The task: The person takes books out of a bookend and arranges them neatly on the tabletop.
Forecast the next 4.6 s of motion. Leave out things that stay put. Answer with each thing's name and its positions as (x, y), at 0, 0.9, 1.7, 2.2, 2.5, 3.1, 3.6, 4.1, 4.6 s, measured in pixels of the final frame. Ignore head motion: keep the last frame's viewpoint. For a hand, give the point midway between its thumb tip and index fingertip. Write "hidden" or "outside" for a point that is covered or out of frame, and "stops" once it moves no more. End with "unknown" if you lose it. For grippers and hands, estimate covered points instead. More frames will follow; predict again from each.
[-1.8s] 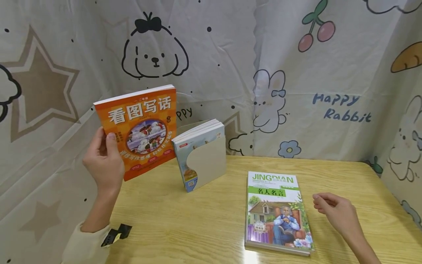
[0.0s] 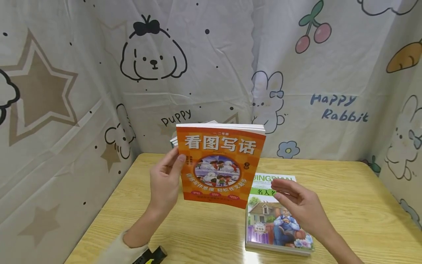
orange picture-writing book: (218, 166) (245, 176) (255, 189) (276, 197) (279, 202) (280, 206) (277, 206) stops
left hand: (182, 149) (207, 159) (217, 165) (205, 158) (200, 157) (198, 156) (192, 155) (187, 153) (167, 144)
right hand: (267, 185) (266, 182) (275, 189) (294, 189) (296, 192) (296, 197) (292, 199) (291, 200) (290, 202)

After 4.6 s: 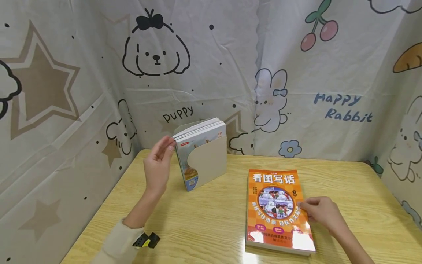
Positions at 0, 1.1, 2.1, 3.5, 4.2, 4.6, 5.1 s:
green picture-writing book: hidden (177, 137) (186, 132) (155, 119) (140, 108) (145, 110) (196, 136)
left hand: (169, 141) (177, 154) (174, 152) (131, 129) (115, 119) (118, 118) (161, 139)
right hand: (291, 201) (294, 204) (300, 193) (293, 188) (292, 188) (287, 188) (280, 189)

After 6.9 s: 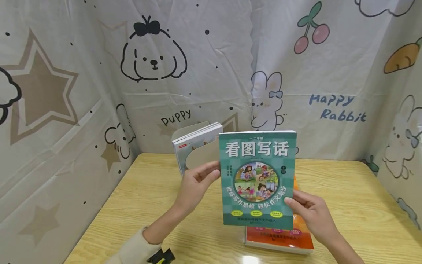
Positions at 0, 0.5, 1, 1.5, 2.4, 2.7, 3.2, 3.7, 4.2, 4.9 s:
green picture-writing book: (257, 180) (273, 192) (277, 199) (277, 205) stops
light blue Magic Brush Ma Liang book: hidden hidden hidden hidden hidden hidden (194, 133) (192, 134) (180, 144) (176, 145)
left hand: (216, 167) (205, 162) (201, 160) (198, 161) (193, 158) (186, 154) (170, 147) (177, 157) (174, 157) (167, 154)
right hand: (277, 192) (290, 199) (294, 205) (295, 209) (294, 213) (294, 216) (297, 213) (302, 204) (304, 202) (305, 199)

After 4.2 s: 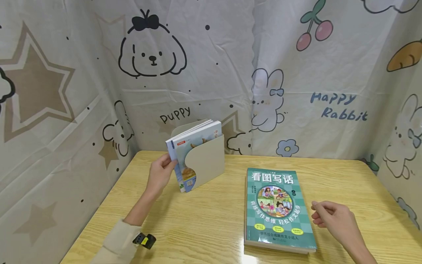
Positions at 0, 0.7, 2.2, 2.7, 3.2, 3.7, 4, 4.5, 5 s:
light blue Magic Brush Ma Liang book: (179, 142) (175, 143) (136, 110) (143, 116) (170, 131) (215, 155) (240, 172) (255, 183) (259, 188)
left hand: (173, 156) (166, 152) (108, 124) (107, 121) (127, 130) (175, 149) (201, 163) (217, 171) (219, 170)
right hand: (303, 201) (305, 198) (296, 197) (296, 196) (292, 197) (279, 192) (271, 190) (272, 190) (280, 197)

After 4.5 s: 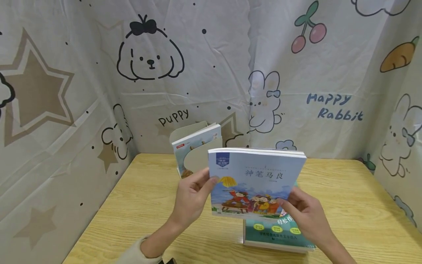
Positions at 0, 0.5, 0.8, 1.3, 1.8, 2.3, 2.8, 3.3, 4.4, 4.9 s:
light blue Magic Brush Ma Liang book: (253, 183) (257, 189) (270, 191) (276, 199) (278, 202) (278, 204) (277, 204) (276, 204) stops
Aesop's Fables book with bird cover: (194, 152) (194, 152) (194, 152) (194, 152) (194, 152) (194, 152) (194, 152) (194, 152) (186, 147) (170, 139)
left hand: (215, 172) (217, 170) (204, 163) (180, 154) (175, 153) (174, 153) (173, 154) (166, 152) (167, 150) (148, 145)
right hand: (270, 190) (278, 197) (288, 189) (293, 194) (293, 198) (293, 200) (292, 199) (291, 199) (300, 192) (293, 187)

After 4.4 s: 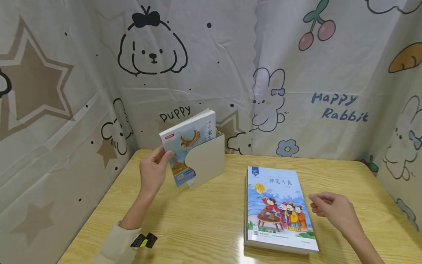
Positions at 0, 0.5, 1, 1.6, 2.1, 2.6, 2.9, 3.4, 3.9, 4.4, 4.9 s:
Aesop's Fables book with bird cover: (189, 145) (175, 137) (168, 134) (202, 151) (240, 171) (253, 173) (261, 177) (281, 186) (285, 197) (282, 200) (280, 203)
left hand: (168, 147) (149, 142) (135, 138) (165, 147) (200, 161) (214, 165) (214, 164) (205, 162) (201, 161) (199, 161) (199, 164)
right hand: (302, 193) (295, 188) (295, 185) (287, 182) (267, 179) (274, 180) (282, 180) (295, 181) (298, 193) (294, 196) (293, 197)

